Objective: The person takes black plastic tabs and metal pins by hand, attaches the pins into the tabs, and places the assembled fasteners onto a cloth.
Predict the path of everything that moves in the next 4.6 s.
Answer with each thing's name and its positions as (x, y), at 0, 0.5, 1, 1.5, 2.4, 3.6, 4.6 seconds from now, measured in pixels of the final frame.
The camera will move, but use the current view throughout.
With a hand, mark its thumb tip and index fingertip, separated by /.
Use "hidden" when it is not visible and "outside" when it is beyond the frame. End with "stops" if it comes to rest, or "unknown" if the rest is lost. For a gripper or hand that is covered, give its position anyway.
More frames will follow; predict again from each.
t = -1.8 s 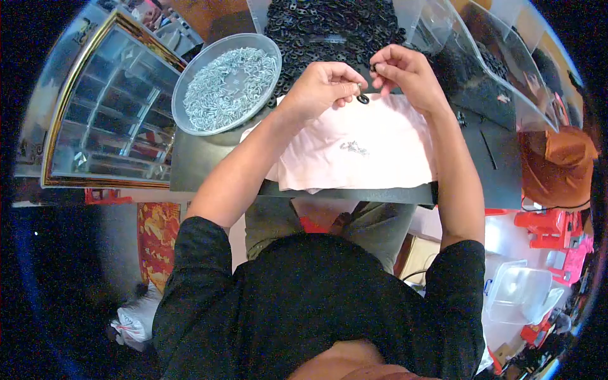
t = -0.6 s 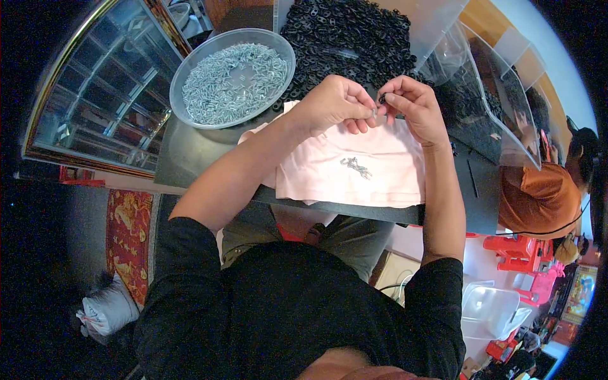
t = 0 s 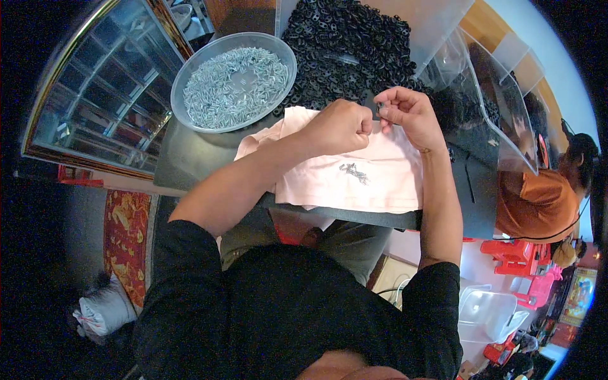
black plastic oval ring: (368, 124) (368, 124) (368, 124) (368, 124) (368, 124) (373, 108) (367, 93)
small metal pin: hidden hidden (371, 98) (371, 97) (372, 95) (385, 100) (377, 95)
left hand: (362, 135)/(364, 130) (367, 119)/(366, 117) (370, 102)/(370, 104) (369, 98)/(370, 102) (369, 97)/(368, 100) (372, 112)/(378, 103) (360, 92)/(361, 91)
right hand: (382, 110)/(378, 102) (383, 107)/(378, 98) (381, 102)/(377, 93) (381, 102)/(377, 93) (379, 99)/(377, 93) (395, 96)/(390, 91) (387, 92)/(386, 91)

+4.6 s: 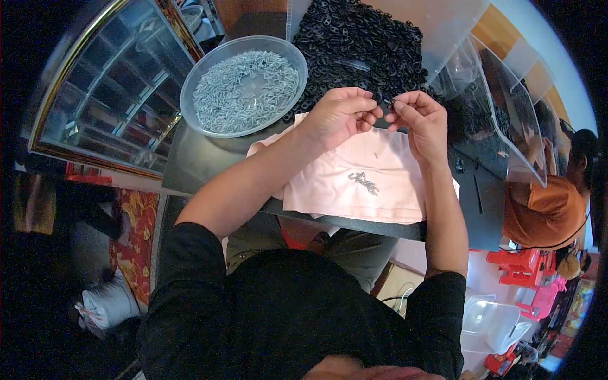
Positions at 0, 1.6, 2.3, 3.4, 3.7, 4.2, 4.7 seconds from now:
black plastic tab: (392, 104) (382, 117) (378, 118) hidden hidden hidden hidden
black plastic oval ring: (377, 102) (377, 120) (373, 120) hidden hidden hidden hidden
left hand: (370, 100)/(372, 99) (371, 118)/(375, 124) (373, 121)/(379, 122) (377, 129)/(372, 129) (375, 132)/(369, 130) (378, 134)/(372, 129) (375, 142)/(375, 139)
right hand: (398, 101)/(396, 99) (384, 124)/(374, 110) (379, 120)/(372, 110) (535, 112)/(543, 104) (429, 105)/(429, 99) (415, 106)/(418, 105) (411, 109)/(408, 103)

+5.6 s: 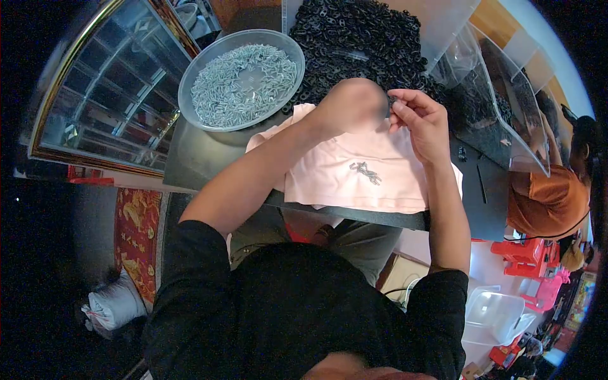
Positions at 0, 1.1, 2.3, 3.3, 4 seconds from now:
small metal pin: hidden (415, 86) (420, 84) (394, 99) (387, 101)
black plastic tab: (392, 99) (420, 88) (422, 84) (399, 97) (393, 98)
black plastic oval ring: hidden hidden hidden (379, 97) (382, 113)
left hand: (378, 99)/(379, 109) (358, 84)/(358, 83) (388, 67)/(388, 56) (376, 100)/(377, 97) (373, 117)/(372, 109)
right hand: (396, 104)/(391, 93) (421, 92)/(419, 82) (424, 87)/(422, 79) (402, 101)/(398, 91) (396, 102)/(392, 92)

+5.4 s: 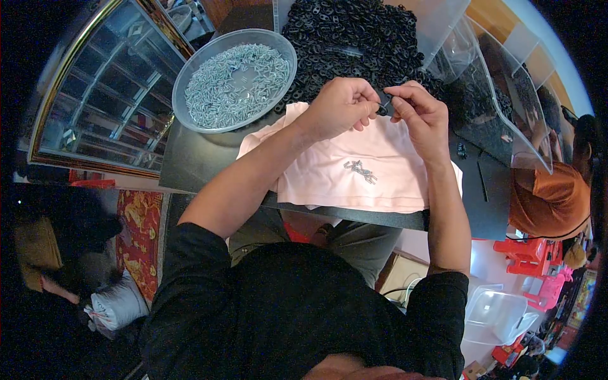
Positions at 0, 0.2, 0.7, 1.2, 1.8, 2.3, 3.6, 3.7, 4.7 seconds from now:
black plastic tab: (389, 97) (389, 97) (383, 101) (378, 95) (377, 101) (379, 101) hidden hidden hidden
left hand: (375, 106)/(375, 106) (374, 106)/(375, 107) (376, 106)/(374, 107) (374, 100)/(372, 102) (378, 101)/(373, 106) (379, 98)/(374, 103) (348, 74)/(349, 73) (348, 74)/(348, 73) (348, 119)/(347, 115)
right hand: (396, 100)/(388, 92) (396, 100)/(388, 92) (390, 104)/(382, 96) (377, 116)/(380, 87) (376, 112)/(379, 96) (380, 111)/(381, 97) (377, 88)/(376, 80) (380, 94)/(381, 87) (393, 104)/(396, 101)

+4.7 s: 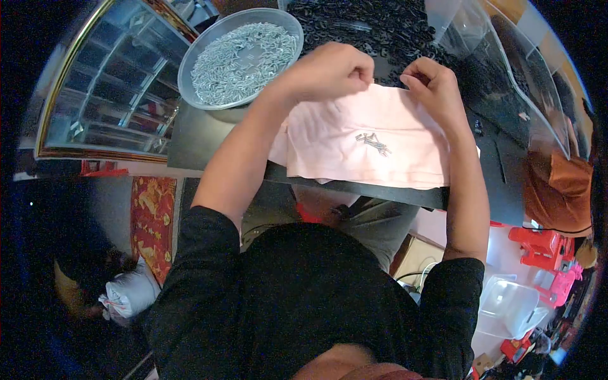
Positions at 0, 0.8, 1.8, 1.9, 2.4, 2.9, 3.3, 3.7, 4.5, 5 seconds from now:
black plastic tab: hidden hidden hidden hidden (398, 71) (400, 74) (401, 73) (398, 74) (419, 60) (421, 56)
small metal pin: hidden hidden hidden hidden hidden hidden (395, 73) (394, 74) (408, 62) (416, 55)
left hand: (360, 91)/(359, 87) (344, 104)/(341, 99) (389, 93)/(385, 88) (391, 92)/(385, 88) (387, 76)/(385, 79) (389, 73)/(387, 77) (388, 76)/(383, 78) (391, 75)/(384, 76) (366, 46)/(365, 46) (384, 3)/outside
right hand: (407, 77)/(410, 75) (413, 74)/(412, 69) (407, 84)/(406, 75) (406, 84)/(405, 74) (404, 74)/(400, 67) (401, 72)/(401, 75) (402, 73)/(402, 76) (400, 75)/(400, 78) (421, 60)/(419, 63) (424, 57)/(423, 61)

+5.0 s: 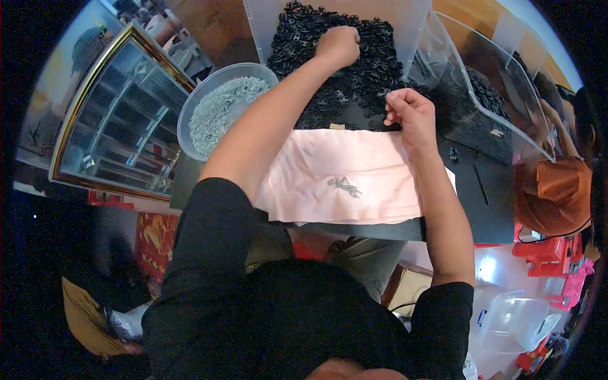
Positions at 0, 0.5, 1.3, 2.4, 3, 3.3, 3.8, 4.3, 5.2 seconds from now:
black plastic tab: (387, 94) (384, 93) (383, 98) (366, 105) (363, 113) (362, 113) (364, 113) (364, 113) (355, 120)
small metal pin: (382, 94) (380, 93) (378, 97) (360, 107) (360, 113) (359, 113) hidden hidden hidden
left hand: (354, 43)/(355, 40) (364, 46)/(364, 41) (345, 112)/(348, 105) (348, 115)/(354, 110) (343, 112)/(353, 109) (345, 113)/(350, 110) (345, 112)/(349, 112) (345, 112)/(350, 115) (345, 118)/(343, 119)
right hand: (389, 94)/(389, 99) (386, 94)/(386, 98) (386, 96)/(385, 99) (370, 106)/(365, 109) (367, 109)/(368, 113) (366, 110)/(367, 113) (367, 109)/(369, 113) (368, 109)/(369, 113) (357, 121)/(364, 127)

